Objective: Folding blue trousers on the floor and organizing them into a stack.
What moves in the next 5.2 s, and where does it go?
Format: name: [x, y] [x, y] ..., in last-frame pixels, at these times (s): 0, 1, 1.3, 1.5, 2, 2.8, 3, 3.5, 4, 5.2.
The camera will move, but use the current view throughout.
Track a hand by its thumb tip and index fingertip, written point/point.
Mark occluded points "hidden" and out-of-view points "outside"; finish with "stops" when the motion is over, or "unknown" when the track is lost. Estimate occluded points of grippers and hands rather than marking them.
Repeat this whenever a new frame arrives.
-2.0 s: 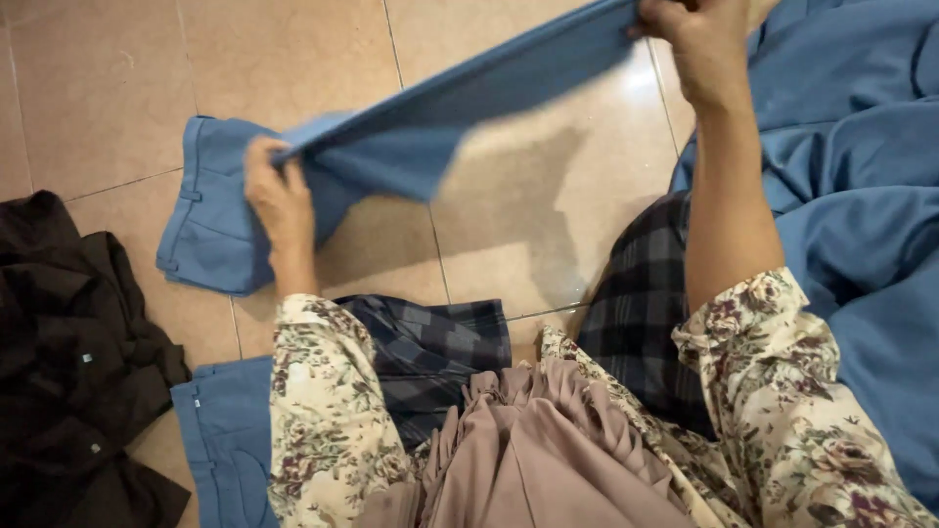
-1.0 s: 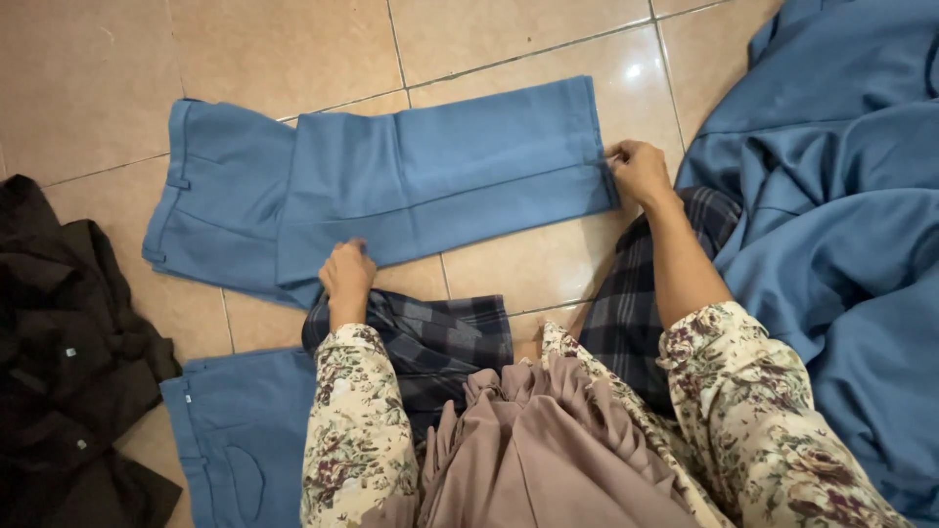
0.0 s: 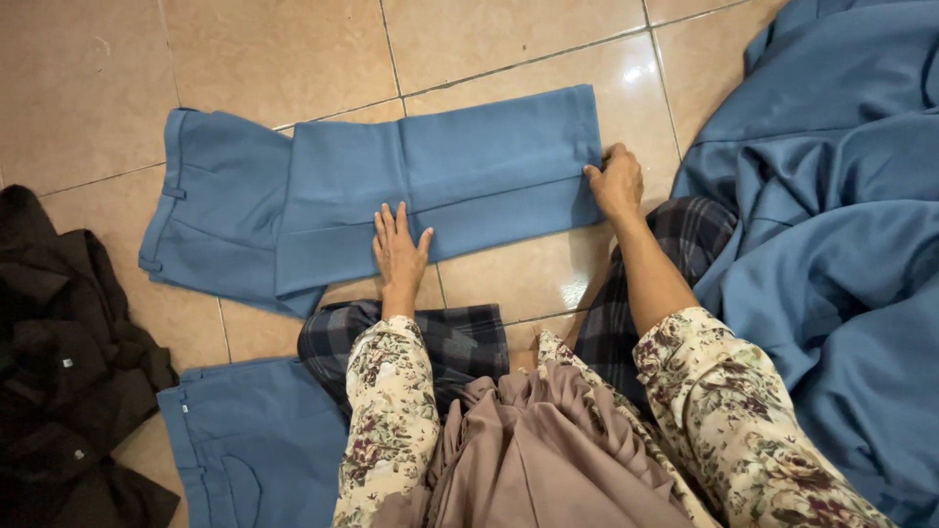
blue trousers: [374, 198] [363, 231] [357, 235] [357, 236] [355, 241] [368, 232] [369, 241] [366, 266] [447, 246] [400, 243]
left hand: [431, 232]/[401, 205] [435, 206]/[404, 181] [506, 177]/[495, 147] [413, 170]/[393, 148] [475, 214]/[454, 188] [439, 245]/[421, 225] [423, 242]/[411, 228] [404, 259]/[389, 249] [541, 226]/[522, 210] [431, 311]/[430, 305]
right hand: [588, 169]/[606, 159] [533, 187]/[538, 152] [532, 192]/[537, 159] [532, 192]/[536, 158] [523, 193]/[525, 160] [573, 187]/[597, 153] [571, 206]/[596, 181] [550, 215]/[576, 183] [684, 187]/[681, 132] [560, 193]/[543, 147]

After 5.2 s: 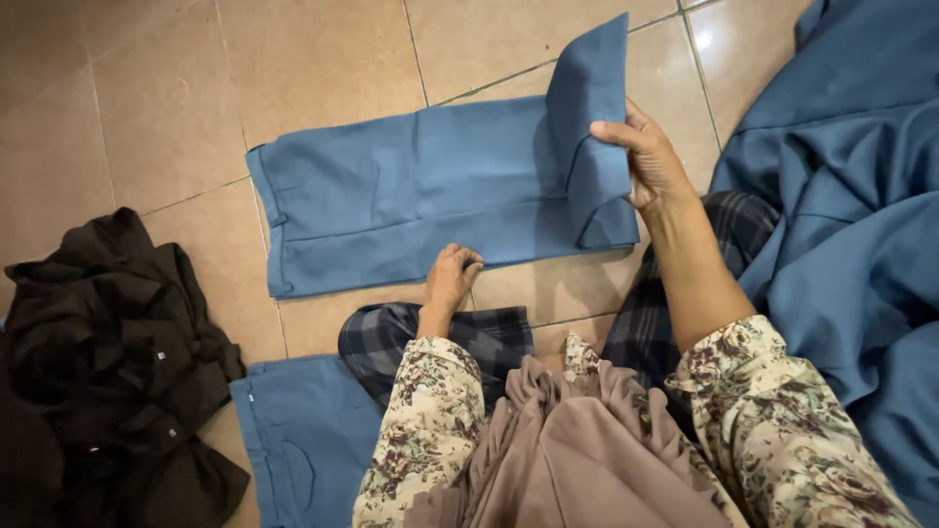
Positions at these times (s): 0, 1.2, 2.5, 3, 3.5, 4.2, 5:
blue trousers: [455, 191] [454, 200] [448, 200] [453, 202] [467, 199] [582, 188] [566, 187]
left hand: [477, 267]/[477, 262] [472, 217]/[451, 192] [457, 252]/[433, 231] [447, 252]/[444, 237] [469, 267]/[464, 237] [689, 295]/[678, 276] [619, 270]/[620, 259]
right hand: [600, 131]/[588, 95] [535, 192]/[535, 159] [630, 172]/[632, 152] [624, 224]/[637, 218] [645, 175]/[660, 180] [644, 173]/[658, 168] [486, 235]/[494, 230]

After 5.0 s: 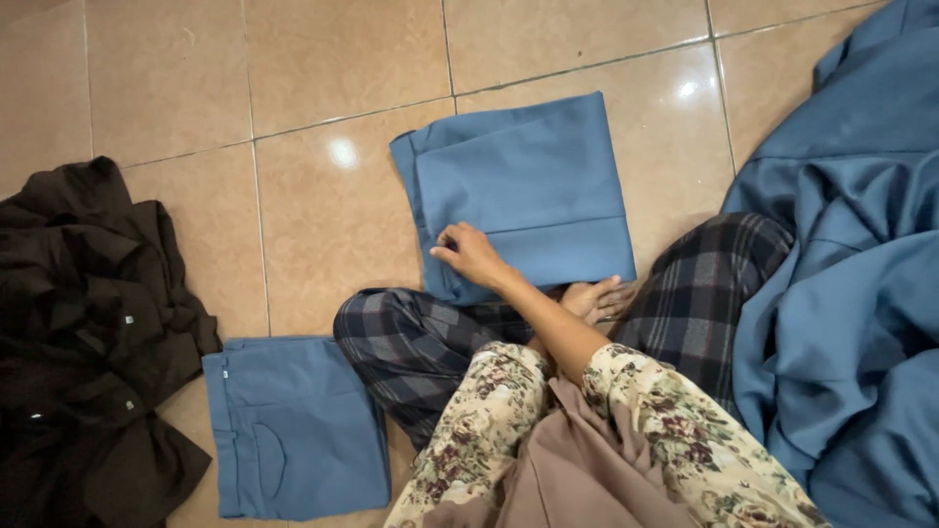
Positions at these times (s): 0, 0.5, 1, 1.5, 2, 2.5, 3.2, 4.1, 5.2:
blue trousers: [516, 198] [498, 184] [470, 164] [466, 153] [468, 153] [474, 166] [456, 201] [423, 180] [481, 184]
left hand: [571, 282]/[573, 270] [480, 216]/[462, 192] [437, 214]/[410, 202] [431, 210]/[406, 194] [431, 211]/[405, 198] [418, 218]/[380, 218] [401, 239]/[391, 246] [422, 148]/[428, 150] [428, 222]/[411, 232]
right hand: [432, 253]/[441, 246] [472, 196]/[472, 174] [546, 168]/[563, 140] [525, 121]/[532, 95] [498, 177]/[504, 149] [520, 185]/[517, 159] [530, 250]/[515, 199] [502, 212]/[510, 212] [567, 196]/[583, 186]

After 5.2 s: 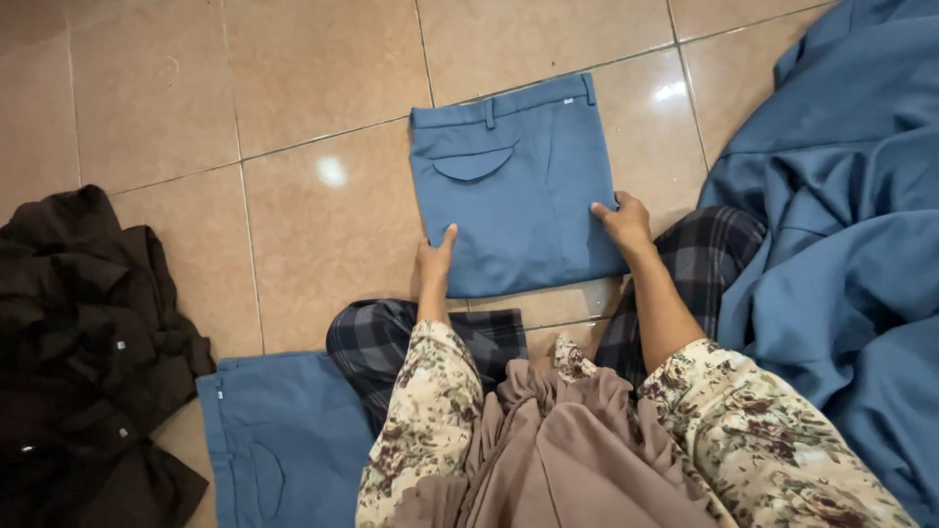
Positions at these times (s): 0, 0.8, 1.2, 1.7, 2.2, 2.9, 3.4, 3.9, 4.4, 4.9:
blue trousers: [516, 188] [447, 203] [253, 309] [272, 388] stops
left hand: [455, 226]/[435, 236] [390, 211]/[383, 221] [224, 360]/[244, 391] [314, 447]/[301, 462] [330, 444]/[316, 475] [287, 328]/[251, 334] [330, 247]/[298, 243] [420, 205]/[394, 191] [583, 189]/[569, 155] [897, 351]/[922, 321]
right hand: [593, 205]/[609, 196] [522, 184]/[527, 171] [336, 236]/[331, 223] [344, 320]/[305, 300] [347, 305]/[317, 298] [341, 271]/[325, 244] [398, 224]/[393, 194] [475, 198]/[479, 168] [626, 205]/[648, 173] outside

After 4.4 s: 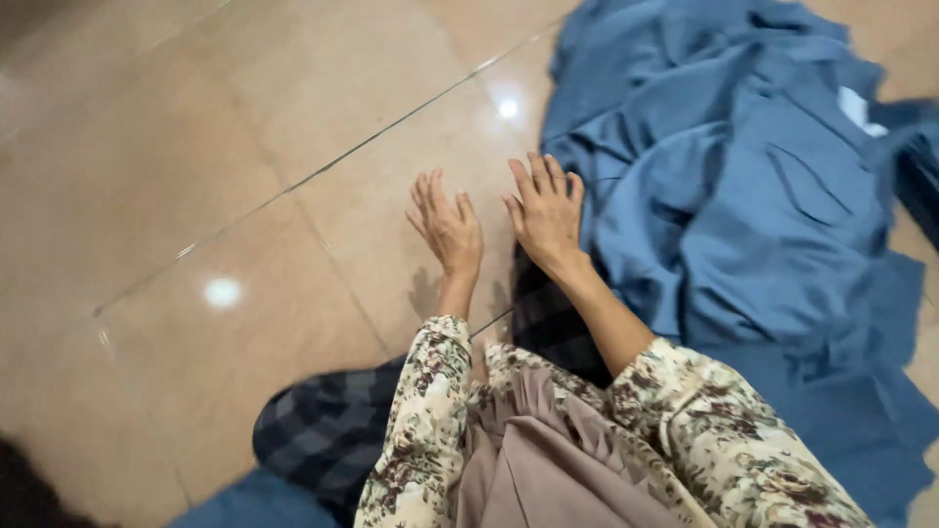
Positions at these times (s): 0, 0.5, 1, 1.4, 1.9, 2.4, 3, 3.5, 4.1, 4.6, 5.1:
blue trousers: [770, 235] [770, 235] [744, 284] [721, 253] [675, 257] [692, 266] [595, 253] [631, 273] [636, 286] [592, 250] [520, 243]
left hand: [464, 195]/[439, 169] [756, 244]/[764, 213] [700, 248]/[700, 204] [624, 199]/[601, 205] [546, 205]/[532, 185] [601, 154]/[573, 129] [428, 97]/[436, 102] [422, 201]/[437, 219] [470, 215]/[462, 226] [383, 171]/[374, 182] [252, 258]/[254, 288]
right hand: [505, 197]/[511, 162] [846, 276]/[869, 261] [851, 288]/[875, 288] [624, 236]/[658, 193] [825, 187]/[868, 165] [850, 161]/[846, 167] [533, 166]/[537, 162] [461, 246]/[451, 229] [526, 306]/[498, 293] [492, 282]/[480, 255] [394, 275]/[372, 260]

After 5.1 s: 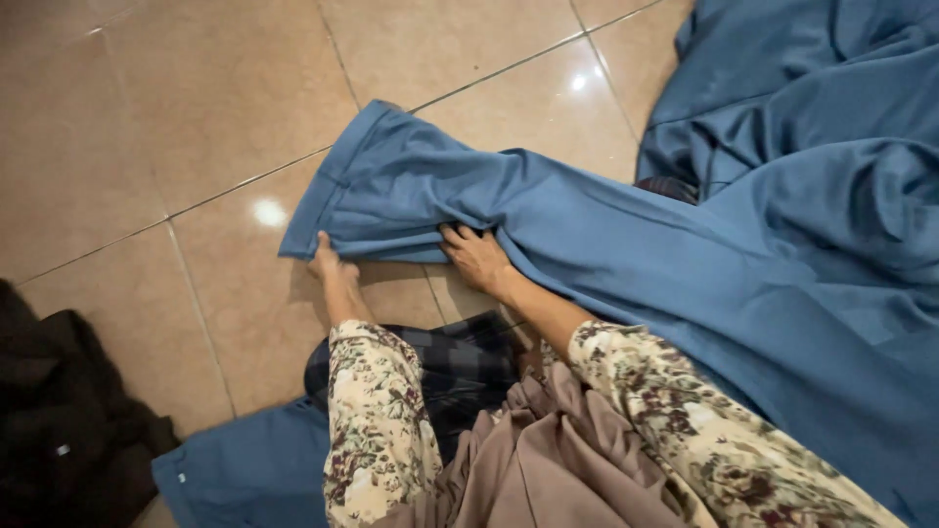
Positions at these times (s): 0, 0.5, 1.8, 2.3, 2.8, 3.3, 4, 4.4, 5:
blue trousers: [602, 249] [557, 249] [540, 238] [474, 252] [462, 232] [358, 216] [381, 204] stops
left hand: [319, 220]/[313, 250] [283, 267]/[289, 287] [321, 263]/[342, 246] [314, 248]/[332, 256] [268, 274]/[293, 259] [188, 334]/[210, 313] [417, 248]/[407, 231] [409, 245]/[401, 236] [371, 235]/[371, 231]
right hand: [465, 262]/[444, 243] [413, 272]/[414, 272] [416, 160]/[422, 149] [493, 320]/[469, 282] [518, 277]/[487, 255] [454, 226]/[419, 215] [568, 222]/[566, 197] [576, 211]/[566, 195] [588, 189]/[575, 194]

